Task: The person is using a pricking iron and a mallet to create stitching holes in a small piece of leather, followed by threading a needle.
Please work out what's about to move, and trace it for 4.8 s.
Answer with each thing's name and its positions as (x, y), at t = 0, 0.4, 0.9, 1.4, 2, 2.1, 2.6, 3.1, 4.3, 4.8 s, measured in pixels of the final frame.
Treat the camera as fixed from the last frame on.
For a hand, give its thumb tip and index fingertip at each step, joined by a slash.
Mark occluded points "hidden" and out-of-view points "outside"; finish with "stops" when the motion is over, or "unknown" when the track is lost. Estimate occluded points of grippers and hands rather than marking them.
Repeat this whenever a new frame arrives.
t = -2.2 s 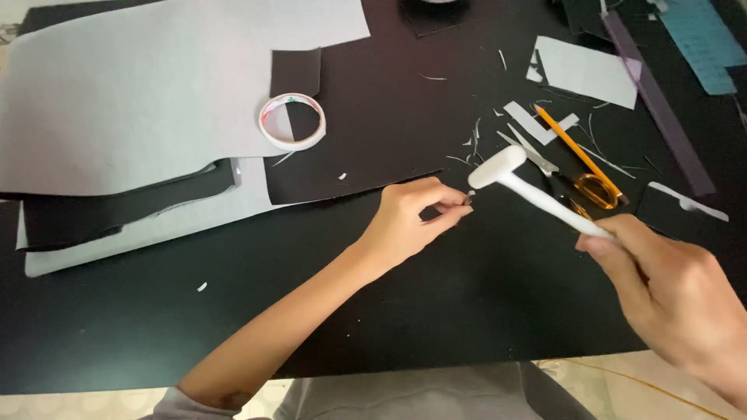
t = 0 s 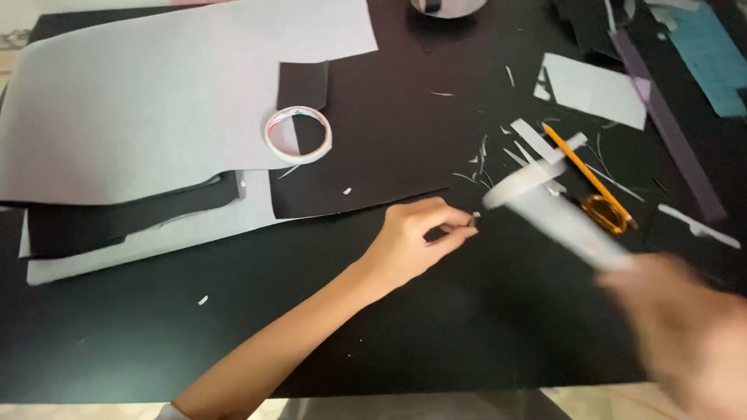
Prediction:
white mallet: (563, 222) (422, 156) (423, 149) stops
metal pricking iron: (473, 219) (472, 216) (469, 218) (478, 219) (473, 216) (475, 213) (482, 207) (476, 209) stops
left hand: (472, 231)/(468, 224) (475, 226)/(470, 224) (474, 227)/(469, 225) (452, 249)/(448, 235) (451, 272)/(452, 241) (449, 268)/(449, 241) (449, 277)/(450, 250) stops
right hand: (619, 288)/(604, 279) (450, 163)/(449, 170) (469, 218)/(471, 212) (461, 233)/(464, 213) (458, 232)/(465, 233) (458, 231)/(465, 230) (466, 226)/(470, 226) (462, 225)/(470, 230) stops

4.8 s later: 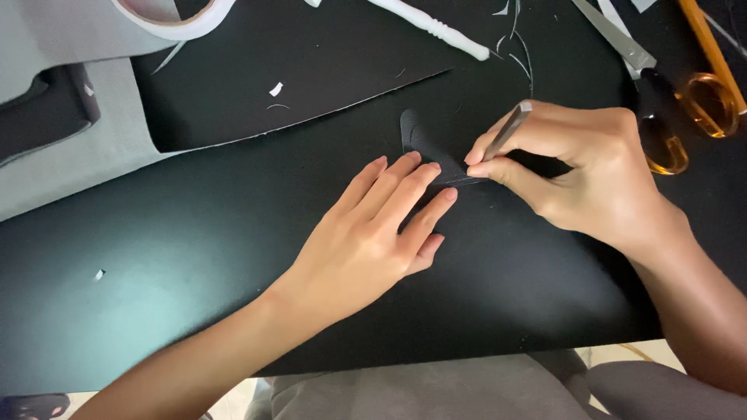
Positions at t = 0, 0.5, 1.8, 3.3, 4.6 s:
white mallet: (403, 10) hidden (419, 17) (627, 256) (698, 216)
metal pricking iron: (501, 138) (493, 139) (527, 160) (519, 155) (523, 163)
left hand: (439, 228)/(446, 196) (439, 229)/(447, 195) (529, 170)/(519, 167) (513, 170)/(514, 168) (517, 178)/(515, 172)
right hand: (469, 162)/(484, 172) (468, 167)/(489, 174) (475, 38)/(495, 39) (685, 281)/(663, 235) (723, 266)/(735, 251)

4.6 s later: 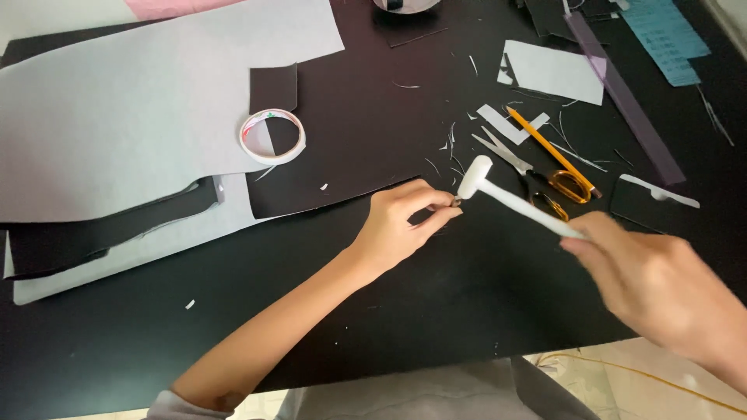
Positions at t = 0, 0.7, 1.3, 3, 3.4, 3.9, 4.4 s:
white mallet: (525, 208) (603, 169) (653, 164) (549, 191) (517, 214) (537, 201) (479, 119)
right hand: (578, 253)/(582, 244) (641, 244)/(624, 244) (695, 245)/(650, 246) (607, 261)/(593, 253) (608, 278)/(594, 262) (606, 273)/(588, 265) (522, 162)/(518, 177)

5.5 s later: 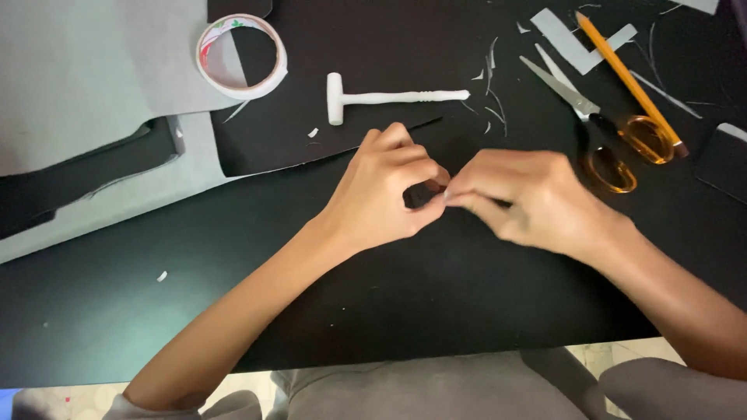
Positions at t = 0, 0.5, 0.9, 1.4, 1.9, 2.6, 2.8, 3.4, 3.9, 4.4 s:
metal pricking iron: (446, 194) (513, 139) (510, 131) (484, 144) (464, 183) (509, 153) (520, 144) (520, 142) (509, 150) (508, 150)
small notched black leather piece: (432, 190) (461, 167) (454, 198) (453, 215) (430, 203) (430, 197) stops
left hand: (448, 193)/(438, 195) (441, 212)/(447, 186) (453, 203)/(450, 194) (448, 209)/(447, 192) (425, 223)/(416, 226) (423, 236)/(435, 220) (437, 237)/(440, 208) (428, 211)/(417, 219) (436, 216)/(416, 222) (438, 216)/(420, 222)
right hand: (448, 188)/(453, 204) (487, 165)/(504, 159) (490, 153)/(497, 147) (474, 156)/(462, 164) (445, 219)/(439, 205) (471, 185)/(473, 181) (481, 170)/(483, 169) (481, 167)/(485, 166) (488, 171)/(483, 179) (497, 164)/(487, 172)

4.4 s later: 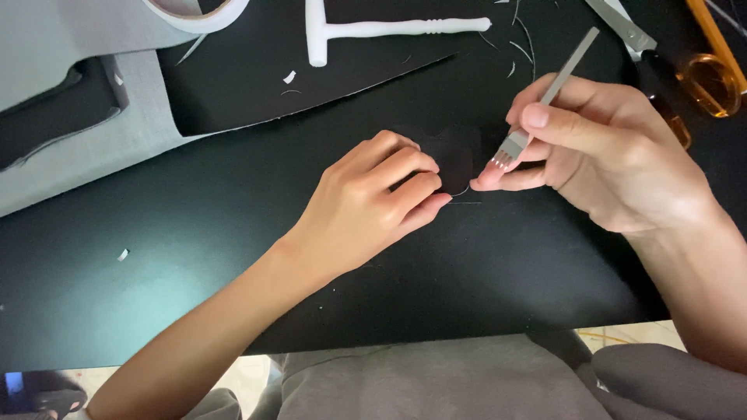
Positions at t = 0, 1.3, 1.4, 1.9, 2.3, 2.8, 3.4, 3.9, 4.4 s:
metal pricking iron: (545, 99) (505, 140) (499, 138) (474, 141) (470, 145) (470, 147) (475, 149) (471, 152) (469, 150)
left hand: (446, 184)/(424, 192) (417, 218)/(431, 206) (416, 221)/(430, 205) (411, 216)/(427, 203) (409, 213)/(425, 202) (410, 217)/(426, 203) (411, 219)/(426, 203) (414, 220)/(431, 202) (479, 161)/(473, 126)
right hand: (528, 118)/(513, 129) (469, 174)/(470, 168) (468, 170)/(470, 169) (457, 174)/(453, 172) (457, 176)/(451, 174) (458, 178)/(449, 177) (462, 178)/(452, 177) (460, 181)/(452, 183) (460, 187)/(451, 180)

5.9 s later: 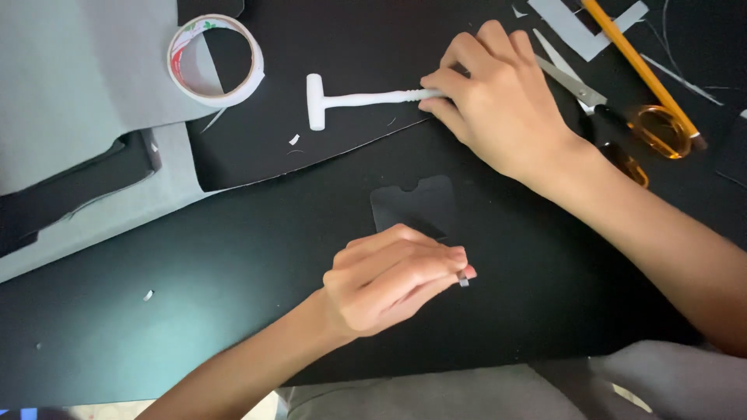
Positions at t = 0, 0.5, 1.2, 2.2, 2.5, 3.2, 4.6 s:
white mallet: (381, 98) (427, 108) (608, 172) outside hidden hidden (622, 242)
metal pricking iron: (462, 275) (454, 255) (445, 227) (449, 237) (454, 236) (451, 238) (448, 240)
left hand: (471, 271)/(461, 267) (462, 250)/(443, 250) (457, 241)/(441, 237) (460, 250)/(440, 251) (462, 253)/(439, 253) (456, 254)/(436, 256) (455, 253)/(437, 254)
right hand: (428, 102)/(431, 81) (489, 136)/(479, 125) (648, 255)/(630, 238) outside/(707, 280) outside (732, 273)/(729, 245) (680, 310)/(659, 306)

